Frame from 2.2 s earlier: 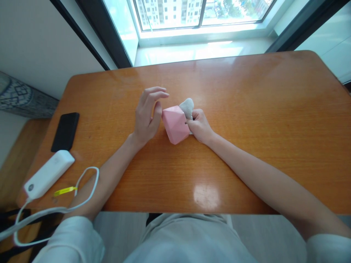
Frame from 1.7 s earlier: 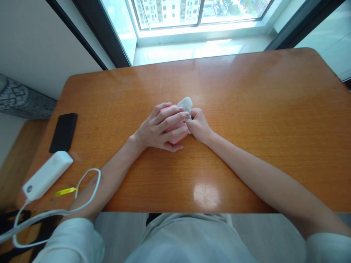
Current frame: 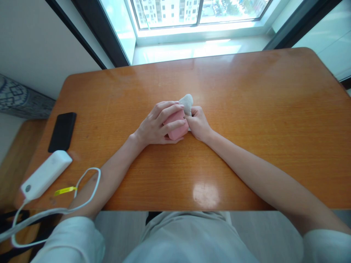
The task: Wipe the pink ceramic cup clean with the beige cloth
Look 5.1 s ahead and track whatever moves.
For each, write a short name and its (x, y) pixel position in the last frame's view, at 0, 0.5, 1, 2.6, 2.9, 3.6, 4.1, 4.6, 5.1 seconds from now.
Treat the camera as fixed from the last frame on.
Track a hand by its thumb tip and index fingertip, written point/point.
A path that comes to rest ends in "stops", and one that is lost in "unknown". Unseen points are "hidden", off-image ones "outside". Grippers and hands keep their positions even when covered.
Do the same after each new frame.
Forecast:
pink faceted ceramic cup: (177, 123) (177, 123) (177, 122) (170, 122) (169, 123) (172, 124) stops
left hand: (181, 140)/(180, 125) (183, 140)/(183, 124) (184, 139)/(184, 115) (166, 95)/(168, 118) (162, 95)/(173, 109) (159, 98)/(164, 100) (183, 136)/(185, 126) (182, 128)/(185, 123) (179, 112)/(184, 116)
right hand: (174, 114)/(186, 121) (176, 115)/(186, 121) (175, 115)/(185, 122) (169, 116)/(182, 124) (169, 117)/(183, 125) (170, 118)/(184, 126) (178, 121)/(188, 125) (178, 120)/(185, 125) (176, 119)/(186, 125)

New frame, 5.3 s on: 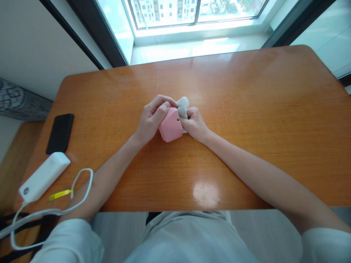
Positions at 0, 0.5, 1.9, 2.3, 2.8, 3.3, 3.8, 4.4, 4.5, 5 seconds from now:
left hand: (172, 101)/(176, 109) (163, 102)/(170, 110) (186, 127)/(180, 126) (169, 102)/(175, 114) (159, 102)/(166, 106) (178, 139)/(183, 133) (179, 125)/(183, 125) (169, 100)/(174, 109) (167, 99)/(174, 108) (151, 96)/(163, 102)

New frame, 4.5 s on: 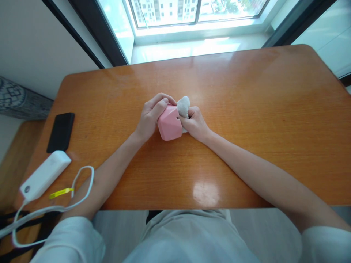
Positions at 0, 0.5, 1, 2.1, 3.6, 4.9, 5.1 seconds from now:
left hand: (168, 98)/(175, 107) (152, 95)/(164, 101) (179, 137)/(184, 129) (170, 99)/(175, 108) (179, 121)/(180, 113) (178, 136)/(177, 119) (177, 127)/(179, 114)
right hand: (170, 117)/(184, 123) (169, 120)/(183, 127) (176, 120)/(185, 124) (170, 116)/(186, 124) stops

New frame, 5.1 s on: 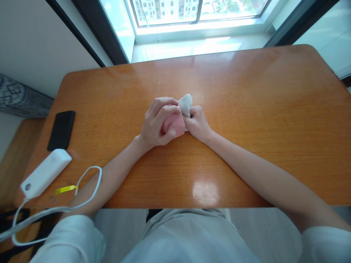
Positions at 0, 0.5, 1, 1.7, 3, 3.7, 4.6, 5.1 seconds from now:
left hand: (179, 126)/(181, 113) (168, 101)/(175, 106) (157, 95)/(167, 103) (185, 128)/(183, 113) (176, 143)/(179, 128) (176, 125)/(182, 114) (160, 94)/(169, 106) (179, 138)/(176, 122)

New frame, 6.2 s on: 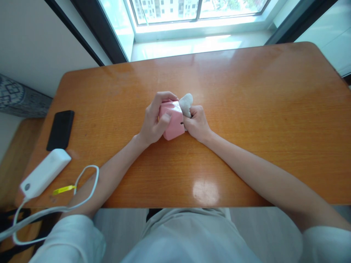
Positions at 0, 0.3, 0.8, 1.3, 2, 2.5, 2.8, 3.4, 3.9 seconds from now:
pink faceted ceramic cup: (172, 121) (171, 120) (168, 123) (168, 126) (164, 128) (167, 120) (176, 113) (187, 116) (188, 116)
beige cloth: (186, 106) (186, 106) (183, 109) (183, 111) (181, 123) (186, 113) (193, 100) (191, 95) (192, 97)
left hand: (172, 110)/(177, 102) (169, 101)/(176, 104) (163, 96)/(167, 113) (166, 101)/(171, 113) (163, 95)/(174, 111) (160, 95)/(171, 103) (164, 102)/(172, 90) (187, 132)/(181, 118) (193, 140)/(187, 105)
right hand: (170, 114)/(186, 124) (170, 112)/(186, 123) (170, 116)/(186, 125) (170, 118)/(184, 127) (174, 128)/(181, 135) (176, 120)/(186, 129) (177, 104)/(188, 119) (184, 99)/(192, 112) (187, 97)/(193, 111)

